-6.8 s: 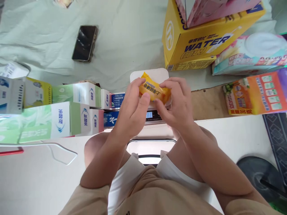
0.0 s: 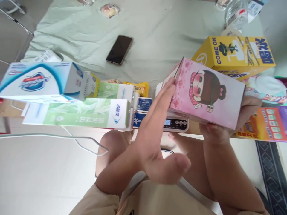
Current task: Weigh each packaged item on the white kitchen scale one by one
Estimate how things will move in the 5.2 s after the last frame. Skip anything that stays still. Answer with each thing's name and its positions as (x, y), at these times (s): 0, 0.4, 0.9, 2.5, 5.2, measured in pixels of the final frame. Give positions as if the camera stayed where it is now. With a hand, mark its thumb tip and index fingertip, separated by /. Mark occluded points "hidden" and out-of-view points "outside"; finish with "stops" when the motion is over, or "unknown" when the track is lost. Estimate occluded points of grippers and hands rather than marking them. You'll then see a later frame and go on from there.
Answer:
pink cartoon girl box: (206, 94) (186, 52) (109, 52) (105, 59) (105, 59)
yellow COME ON WATER box: (235, 58) (235, 58) (235, 58) (235, 58) (201, 99)
right hand: (203, 125)/(228, 110) (187, 110)/(234, 86) (110, 69)/(122, 28) (247, 81)/(248, 71) (205, 127)/(224, 106)

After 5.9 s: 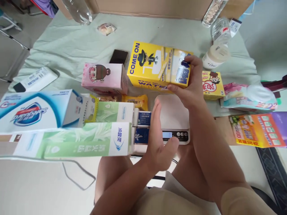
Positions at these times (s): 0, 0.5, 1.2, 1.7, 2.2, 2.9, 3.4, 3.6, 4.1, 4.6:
yellow COME ON WATER box: (161, 67) (155, 75) (146, 75) stops
yellow cream puff snack box: (212, 85) (212, 85) (212, 85) (209, 80) (241, 82) (185, 107) (185, 107) (187, 108) (187, 59) (155, 59)
left hand: (176, 138)/(161, 104) (166, 134)/(157, 103) (193, 120)/(182, 99) (212, 86)/(197, 84) (244, 109)/(215, 84) (205, 128)/(186, 99) (180, 122)/(168, 100) (185, 125)/(172, 101) (169, 118)/(159, 94) (151, 122)/(147, 99)
right hand: (167, 90)/(180, 61) (163, 91)/(169, 68) (201, 80)/(198, 75) (203, 93)/(211, 89) (259, 105)/(248, 101) (222, 112)/(215, 110) (213, 110)/(209, 106) (201, 111)/(201, 105) (213, 70)/(209, 70) (183, 65)/(180, 58)

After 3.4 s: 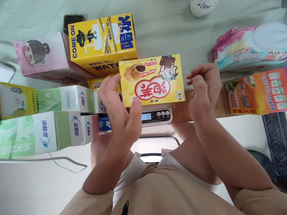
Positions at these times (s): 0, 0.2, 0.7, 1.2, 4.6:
yellow cream puff snack box: (152, 81) (154, 83) outside (97, 10) (91, 19)
left hand: (138, 103)/(121, 75) (144, 107)/(125, 76) (108, 101)/(102, 67) (91, 111)/(96, 79) (120, 136)/(119, 83)
right hand: (192, 78)/(188, 75) (179, 83)/(181, 75) (180, 4)/(181, 11) (135, 9)/outside (184, 92)/(174, 82)

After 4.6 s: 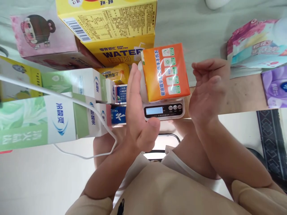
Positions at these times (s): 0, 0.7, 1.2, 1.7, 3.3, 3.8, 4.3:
orange soap multipack: (165, 72) (168, 72) hidden hidden (257, 186) hidden hidden
left hand: (154, 119)/(146, 62) (152, 103)/(152, 68) unknown
right hand: (211, 78)/(195, 70) (172, 96)/(176, 62) (168, 125)/(229, 40) unknown

